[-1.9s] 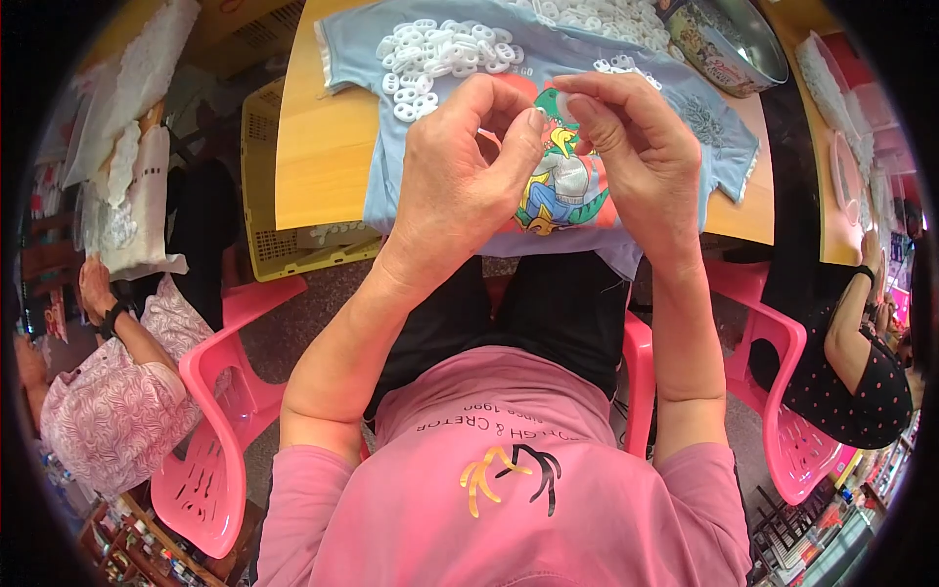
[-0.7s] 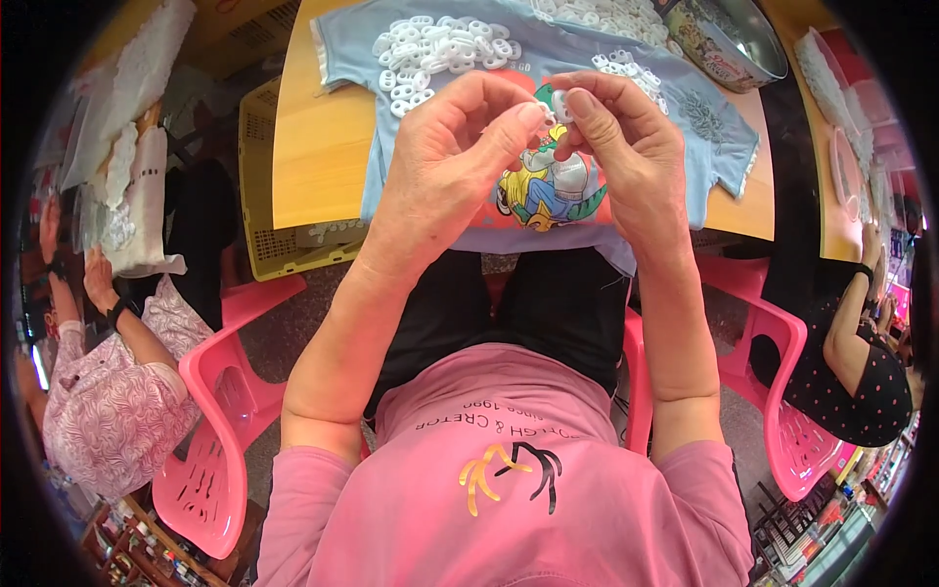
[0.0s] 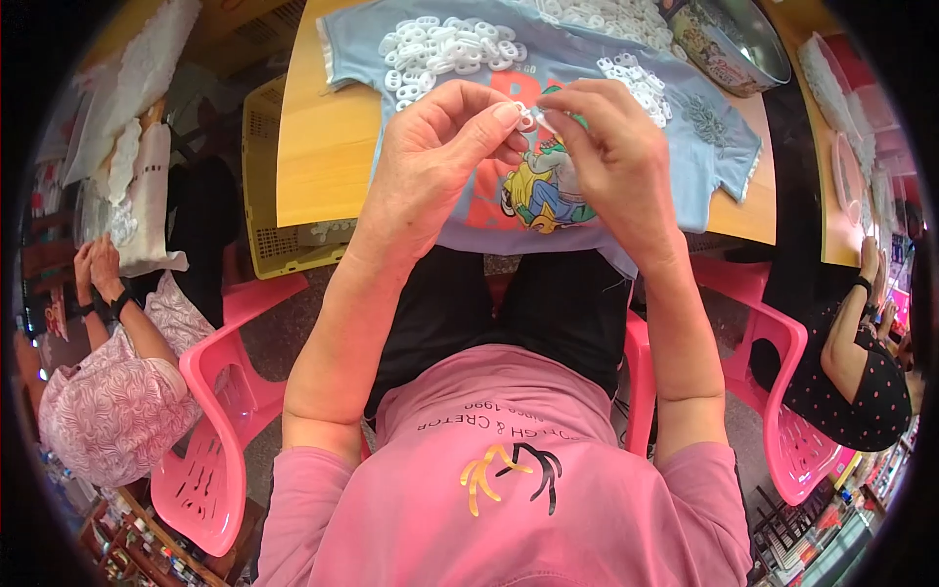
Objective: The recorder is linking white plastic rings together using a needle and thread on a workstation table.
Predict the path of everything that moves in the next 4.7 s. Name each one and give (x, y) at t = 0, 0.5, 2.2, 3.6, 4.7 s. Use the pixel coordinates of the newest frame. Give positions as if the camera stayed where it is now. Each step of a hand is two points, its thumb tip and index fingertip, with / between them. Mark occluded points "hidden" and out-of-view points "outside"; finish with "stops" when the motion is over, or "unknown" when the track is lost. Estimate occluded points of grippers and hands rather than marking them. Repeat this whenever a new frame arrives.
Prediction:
small white plastic insert: (525, 117) (510, 124) (529, 124) (531, 148) (461, 144)
white oval plastic shell: (543, 117) hidden hidden (537, 128) (509, 124)
left hand: (511, 106)/(518, 114) (498, 114)/(509, 121) (521, 121)/(525, 124) (525, 151)/(520, 161) (454, 144)/(461, 150)
right hand: (559, 117)/(556, 102) (534, 134)/(529, 117) (554, 121)/(547, 117) (549, 156)/(555, 156) (518, 132)/(520, 111)

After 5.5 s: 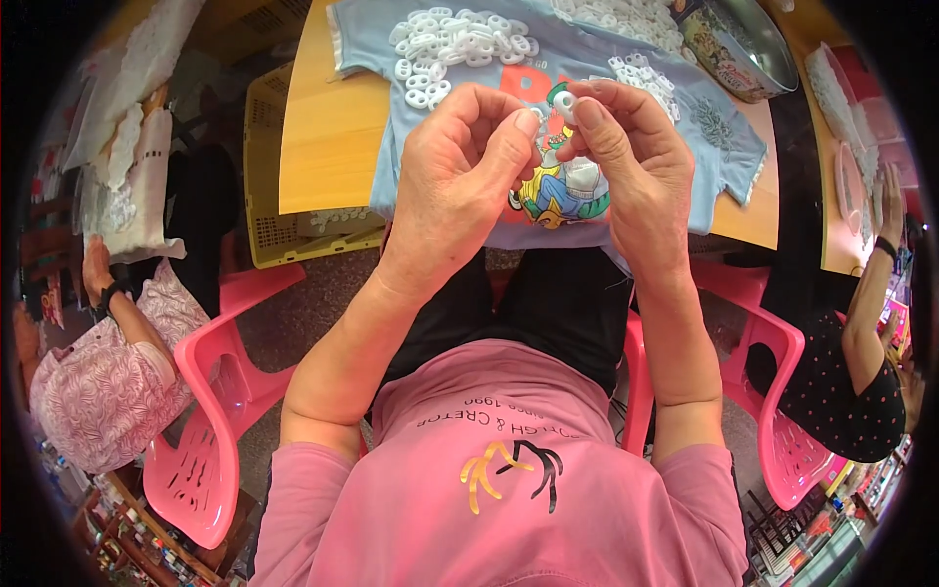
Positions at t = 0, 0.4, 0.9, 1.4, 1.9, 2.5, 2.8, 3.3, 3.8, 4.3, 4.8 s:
small white plastic insert: (536, 114) (534, 113) (540, 111) (557, 110) (602, 117) hidden hidden hidden hidden hidden hidden
white oval plastic shell: (565, 104) (559, 101) (550, 102) (560, 104) (618, 114) hidden hidden hidden hidden hidden hidden
small white plastic insert: hidden hidden hidden hidden hidden hidden hidden (721, 109) (730, 168) stops
left hand: (533, 117)/(531, 126) (534, 117)/(528, 128) (536, 115)/(530, 125) (539, 110)/(550, 103) (612, 131)/(642, 121) (243, 104)/(247, 78) (283, 178)/(274, 169) (358, 115)/(355, 81) (720, 169)/(730, 153) (724, 171)/(731, 159) (729, 174)/(728, 166)
right hand: (587, 108)/(574, 89) (582, 110)/(572, 89) (569, 114)/(569, 97) (586, 106)/(582, 68) (645, 132)/(623, 58) (715, 112)/(712, 99) (716, 122)/(716, 105) (736, 115)/(725, 113) (742, 162)/(723, 171) (738, 178)/(725, 178) (743, 183)/(739, 178)

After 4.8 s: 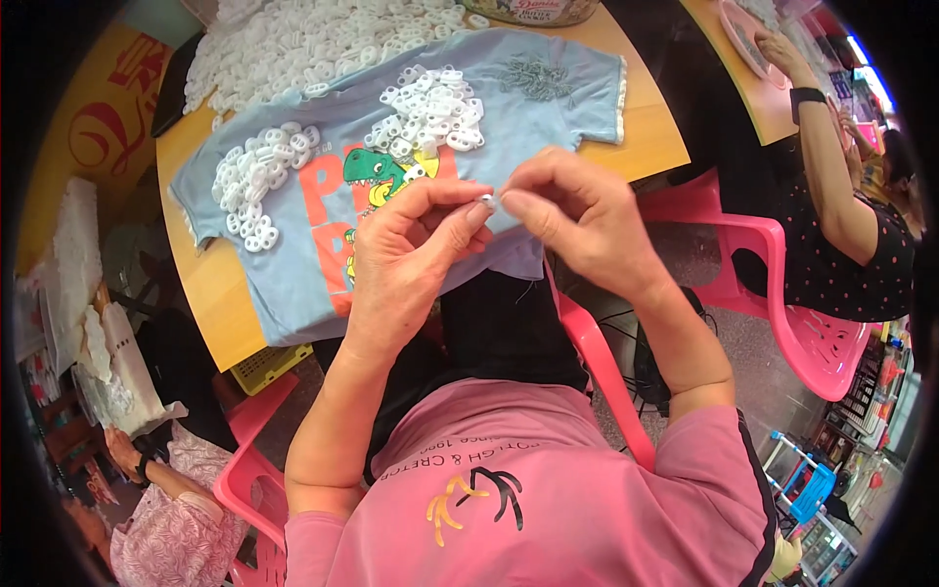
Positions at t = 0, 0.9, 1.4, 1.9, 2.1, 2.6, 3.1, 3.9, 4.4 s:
small white plastic insert: (486, 201) (462, 199) (440, 212) (409, 259) (403, 272) (399, 281) (381, 270) (350, 316) (248, 360)
left hand: (479, 209)/(483, 192) (459, 205)/(462, 189) (440, 220)/(440, 208) (403, 268)/(412, 250) (396, 284)/(405, 265) (398, 293)/(400, 275) (374, 282)/(386, 263) (345, 326)/(354, 312) (248, 369)/(255, 359)
right hand: (522, 194)/(520, 185) (584, 100)/(583, 88) (583, 104)/(576, 84) (452, 234)/(440, 235) (438, 241)/(424, 239) (422, 265)/(417, 251) (401, 255)/(400, 244) (367, 307)/(372, 301) (272, 338)/(270, 330)

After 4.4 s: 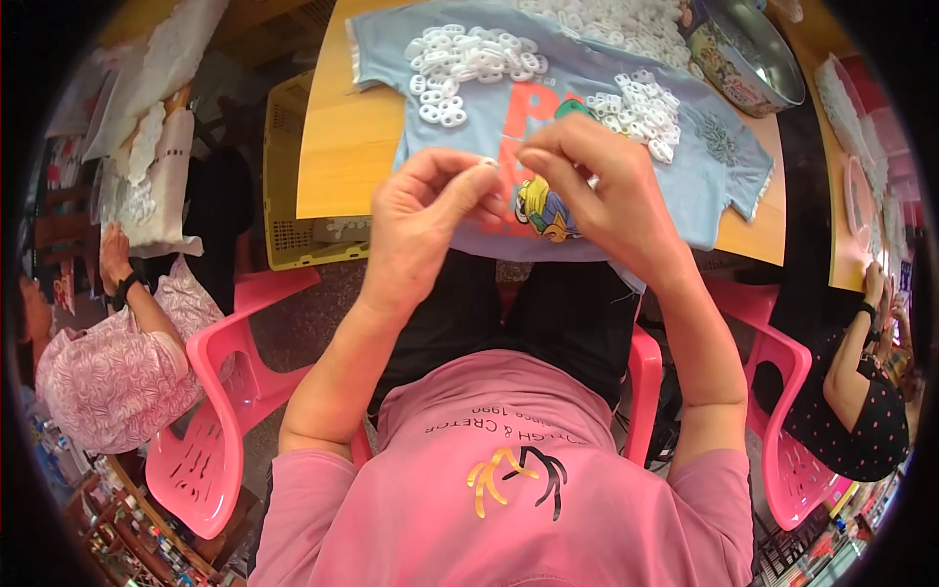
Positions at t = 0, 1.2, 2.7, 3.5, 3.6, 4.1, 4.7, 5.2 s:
small white plastic insert: (489, 163) (497, 142) (549, 157) (259, 207) (257, 209) hidden hidden hidden
white oval plastic shell: (453, 117) (542, 115) (550, 148) (256, 204) (255, 208) hidden hidden hidden
small white plastic insert: hidden hidden hidden hidden hidden hidden (669, 183) (687, 174)
left hand: (487, 170)/(490, 169) (497, 153)/(498, 147) (542, 161)/(563, 142) (261, 212)/(273, 177) (263, 205)/(268, 185) (268, 208)/(241, 193) (653, 193)/(668, 179) (669, 184)/(674, 166)
right hand: (539, 160)/(539, 154) (540, 115)/(534, 108) (578, 162)/(573, 100) (566, 173)/(559, 144) (621, 152)/(620, 139) (626, 159)/(633, 145) (686, 184)/(672, 175) (695, 189)/(687, 161)

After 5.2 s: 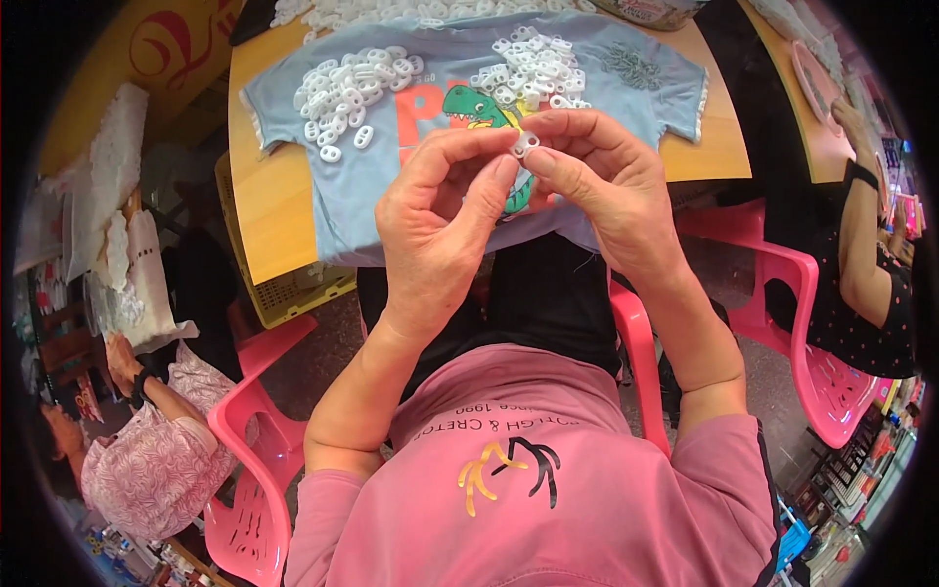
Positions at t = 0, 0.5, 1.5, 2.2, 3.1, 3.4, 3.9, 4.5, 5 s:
small white plastic insert: (525, 145) (564, 137) (613, 140) (556, 136) (521, 157) (519, 158) (524, 157) (503, 148) (483, 168)
left hand: (506, 168)/(506, 144) (556, 151)/(554, 132) (611, 145)/(604, 136) (559, 138)/(552, 137) (523, 164)/(518, 157) (516, 163)/(514, 159) (521, 161)/(518, 158) (500, 149)/(498, 152) (480, 170)/(479, 169)
right hand: (538, 159)/(526, 128) (584, 146)/(574, 135) (674, 100)/(673, 92) (687, 85)/(678, 68) (542, 143)/(533, 138) (538, 144)/(531, 140) (542, 144)/(533, 143) (530, 142)/(519, 136) (504, 161)/(508, 149)

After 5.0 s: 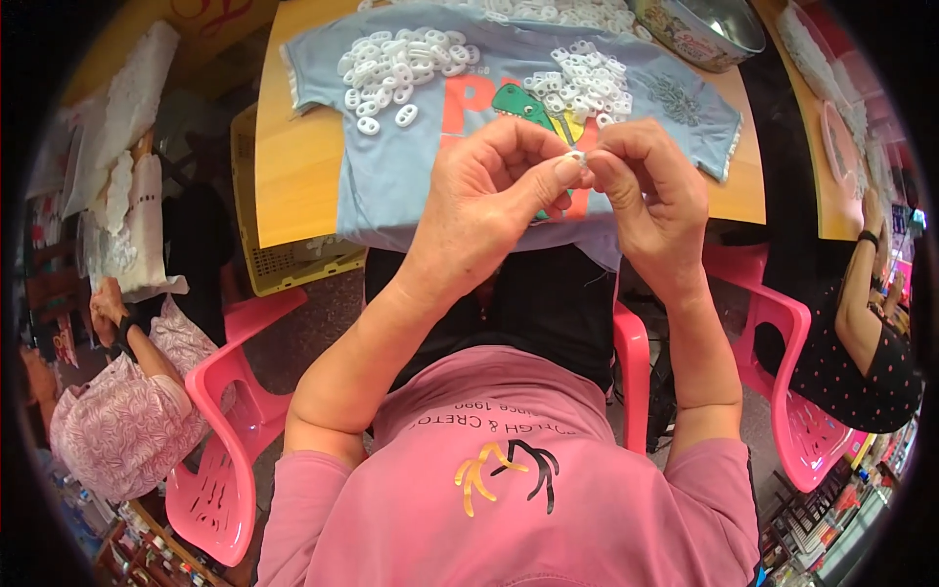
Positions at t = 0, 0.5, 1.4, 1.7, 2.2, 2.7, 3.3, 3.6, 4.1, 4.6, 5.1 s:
small white plastic insert: (577, 160) (528, 162) (476, 185) (401, 194) (313, 210) (373, 178) (421, 169) stops
white oval plastic shell: (406, 114) (406, 114) (406, 114) (406, 114) (437, 116) (474, 120) (496, 120) (501, 113) (499, 122) (502, 124) (490, 127)
left hand: (576, 161)/(569, 160) (526, 168)/(522, 167) (475, 197)/(476, 186) (396, 204)/(401, 198) (306, 218)/(314, 210) (367, 183)/(377, 180) (422, 172)/(424, 170) stops
right hand: (593, 160)/(597, 150) (558, 152)/(559, 146) (484, 177)/(504, 179) (420, 167)/(434, 168) (375, 144)/(358, 134) (407, 137)/(399, 125) (453, 142)/(443, 121) (457, 137)/(446, 117) (454, 141)/(446, 124) (455, 145)/(445, 131) (448, 147)/(440, 125)

